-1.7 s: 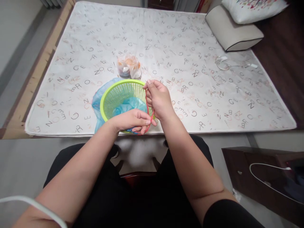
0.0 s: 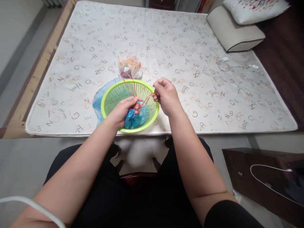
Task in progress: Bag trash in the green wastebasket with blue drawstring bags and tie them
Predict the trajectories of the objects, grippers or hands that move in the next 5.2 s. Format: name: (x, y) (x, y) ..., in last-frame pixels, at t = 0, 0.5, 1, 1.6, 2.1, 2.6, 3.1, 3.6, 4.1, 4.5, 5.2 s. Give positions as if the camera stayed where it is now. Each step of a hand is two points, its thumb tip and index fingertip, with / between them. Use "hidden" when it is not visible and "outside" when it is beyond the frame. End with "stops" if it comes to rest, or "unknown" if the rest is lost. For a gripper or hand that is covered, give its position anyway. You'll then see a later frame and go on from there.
left hand: (141, 98)/(141, 101) (143, 103)/(145, 106) (143, 106)/(142, 111) (141, 102)/(140, 105) (140, 100)/(140, 103) (142, 101)/(141, 103) (140, 99)/(139, 101) (132, 93)/(130, 96) (137, 94)/(135, 98) (135, 96)/(135, 99) (134, 93)/(132, 96)
right hand: (151, 82)/(156, 87) (152, 84)/(158, 88) (154, 86)/(157, 90) (158, 79)/(161, 86) (168, 72)/(165, 83) (161, 72)/(156, 84) (142, 89)/(145, 94) (137, 110)/(141, 116) (144, 89)/(146, 99) (137, 114)/(142, 122) (148, 83)/(148, 94)

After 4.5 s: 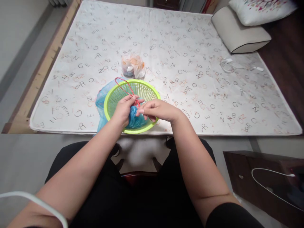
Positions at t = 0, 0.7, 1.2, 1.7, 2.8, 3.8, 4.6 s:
left hand: (138, 95)/(138, 98) (138, 92)/(135, 95) (135, 93)/(134, 94) (138, 91)/(136, 94) (145, 98)/(142, 102) (142, 100)/(139, 100) (146, 99)/(142, 102)
right hand: (140, 113)/(145, 121) (152, 83)/(152, 93) (137, 100)/(143, 108) (134, 105)/(139, 103) (146, 95)/(147, 99) (144, 108)/(145, 112) (142, 103)/(141, 105)

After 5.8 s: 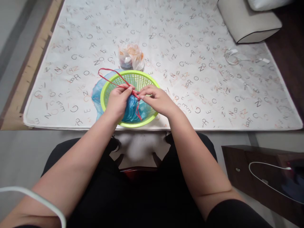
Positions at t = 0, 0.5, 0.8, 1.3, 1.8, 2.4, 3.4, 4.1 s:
blue trash bag with red drawstring: (133, 108) (135, 107) (138, 100) (138, 102) (135, 102) (131, 103) (133, 107) (132, 107)
left hand: (135, 87)/(132, 89) (134, 84)/(132, 88) (129, 80)/(129, 84) (130, 82)/(131, 85) (118, 78)/(118, 85) (104, 67)/(105, 73) (127, 80)/(126, 83) (123, 83)/(120, 74)
right hand: (141, 98)/(138, 100) (148, 93)/(142, 84) (160, 78)/(162, 66) (164, 77)/(165, 74) (166, 76)/(168, 75) (155, 77)/(157, 72) (162, 72)/(164, 72) (144, 96)/(141, 96)

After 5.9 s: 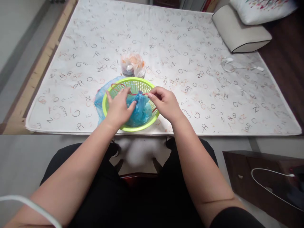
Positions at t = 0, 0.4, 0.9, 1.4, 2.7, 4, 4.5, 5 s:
blue trash bag with red drawstring: (138, 110) (140, 111) (140, 110) (138, 112) (135, 114) (133, 111) (135, 108) (131, 108)
left hand: (137, 102)/(136, 88) (138, 106)/(142, 95) (138, 102)/(141, 101) (136, 101)/(137, 94) (130, 97)/(130, 102) (127, 91)/(129, 93) (108, 85)/(109, 80) (94, 75)/(85, 76)
right hand: (146, 93)/(147, 98) (149, 93)/(148, 98) (150, 90)/(149, 95) (151, 97)/(151, 100) (147, 116)/(151, 117) (148, 104)/(149, 109) (161, 88)/(165, 94) (163, 96)/(166, 97)

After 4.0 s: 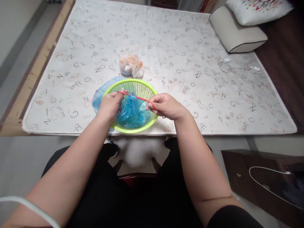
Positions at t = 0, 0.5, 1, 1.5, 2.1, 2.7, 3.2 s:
left hand: (125, 91)/(128, 94) (106, 85)/(107, 81) (92, 76)/(83, 77) (83, 72)/(86, 83) (78, 71)/(75, 65) (96, 73)/(100, 71) (84, 72)/(86, 80)
right hand: (146, 104)/(147, 109) (159, 89)/(163, 94) (161, 96)/(164, 97) (174, 74)/(170, 84) (190, 69)/(186, 85) (173, 76)/(169, 73) (187, 75)/(186, 75)

